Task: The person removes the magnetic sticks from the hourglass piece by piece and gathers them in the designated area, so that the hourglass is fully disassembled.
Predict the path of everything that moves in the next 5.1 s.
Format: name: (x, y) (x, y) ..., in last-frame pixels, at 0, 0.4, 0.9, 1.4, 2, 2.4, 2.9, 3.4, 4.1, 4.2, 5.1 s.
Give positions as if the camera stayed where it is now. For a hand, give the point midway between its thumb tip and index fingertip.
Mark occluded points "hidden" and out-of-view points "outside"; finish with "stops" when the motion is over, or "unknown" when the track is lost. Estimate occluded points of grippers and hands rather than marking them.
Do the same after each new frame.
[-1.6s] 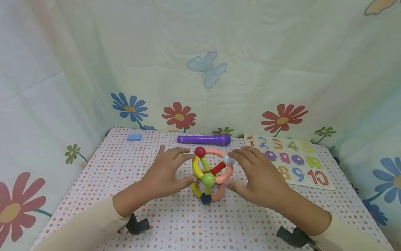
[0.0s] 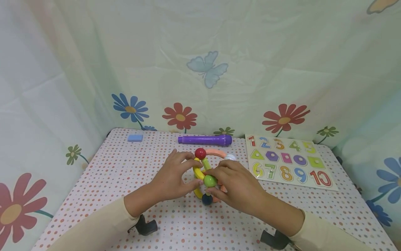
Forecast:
yellow curved magnetic stick: (197, 170) (195, 172) (189, 172) (175, 174) (154, 179) (142, 183) (130, 183) (128, 184) hidden hidden (128, 184)
left hand: (210, 175) (208, 176) (203, 174) (188, 175) (166, 179) (154, 183) (142, 183) (140, 184) (179, 163) (188, 160) (211, 158)
right hand: (216, 183) (216, 184) (215, 185) (219, 184) (228, 186) (229, 187) (230, 185) (231, 185) (224, 186) (222, 186) (220, 187)

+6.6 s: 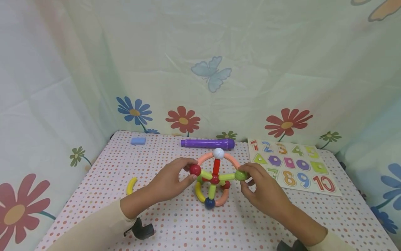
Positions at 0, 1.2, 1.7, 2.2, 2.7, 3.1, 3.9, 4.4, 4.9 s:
green magnetic ball: (241, 174) (236, 162) (235, 162) (235, 162) (235, 162) (235, 162) (235, 162) (237, 162) (244, 158)
pink curved magnetic stick: (232, 160) (222, 154) stops
left hand: (205, 171) (203, 184) (201, 180) (216, 159) (226, 165) stops
right hand: (249, 177) (243, 165) (242, 162) (241, 162) (240, 163) (241, 163) (241, 163) (243, 163) (250, 158)

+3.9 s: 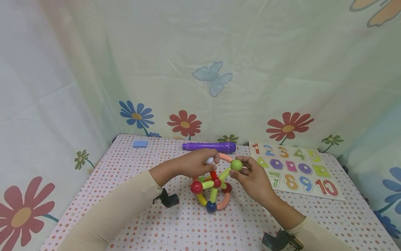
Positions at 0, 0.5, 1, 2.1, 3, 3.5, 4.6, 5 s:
green magnetic ball: (236, 165) (239, 165) (245, 161) (241, 157) stops
right hand: (242, 166) (245, 166) (252, 162) (248, 157) (249, 154) (245, 166) (234, 174) (238, 176)

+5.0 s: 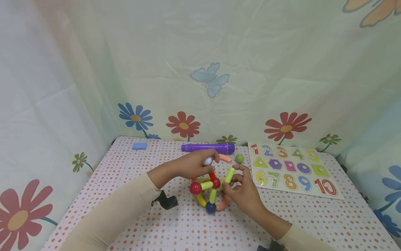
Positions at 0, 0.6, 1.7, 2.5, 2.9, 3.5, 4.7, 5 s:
light green straight magnetic stick: (229, 175) (246, 184) (269, 206) (268, 205) (268, 205) (268, 205) (268, 205) hidden
pink curved magnetic stick: (224, 158) (224, 158) (222, 158) (222, 158) (222, 157) (224, 159) (214, 164) (212, 166)
left hand: (225, 167) (228, 163) (227, 161) (227, 161) (227, 162) (229, 164) (221, 162) (217, 161)
right hand: (237, 177) (253, 186) (275, 209) (271, 202) (242, 193) (202, 194) (226, 193) (238, 188)

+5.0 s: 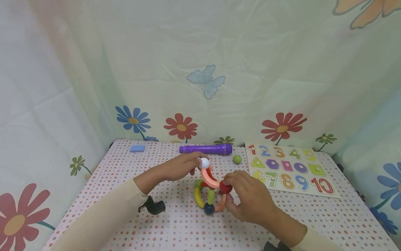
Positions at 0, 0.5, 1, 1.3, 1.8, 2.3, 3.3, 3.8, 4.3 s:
pink curved magnetic stick: (210, 167) (205, 167) (199, 167) (197, 167) (196, 167) (185, 172) (156, 188) (156, 193) (152, 193)
left hand: (214, 162) (211, 166) (213, 167) (213, 169) (210, 169) (198, 174) (171, 185) (171, 190) (164, 194)
right hand: (235, 188) (243, 179) stops

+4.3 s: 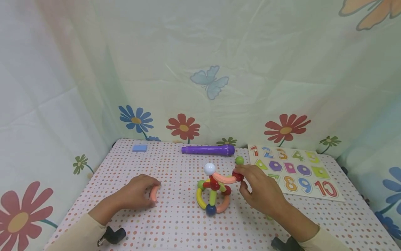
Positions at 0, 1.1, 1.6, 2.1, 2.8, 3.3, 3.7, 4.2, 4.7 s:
pink curved magnetic stick: (154, 193) (137, 194) stops
left hand: (166, 194) (149, 195) (174, 178) (209, 173) (217, 166) (216, 163) (220, 164) stops
right hand: (246, 178) (245, 178) (246, 178) (247, 178) (247, 179) (240, 187) (227, 190) (232, 170) (229, 163)

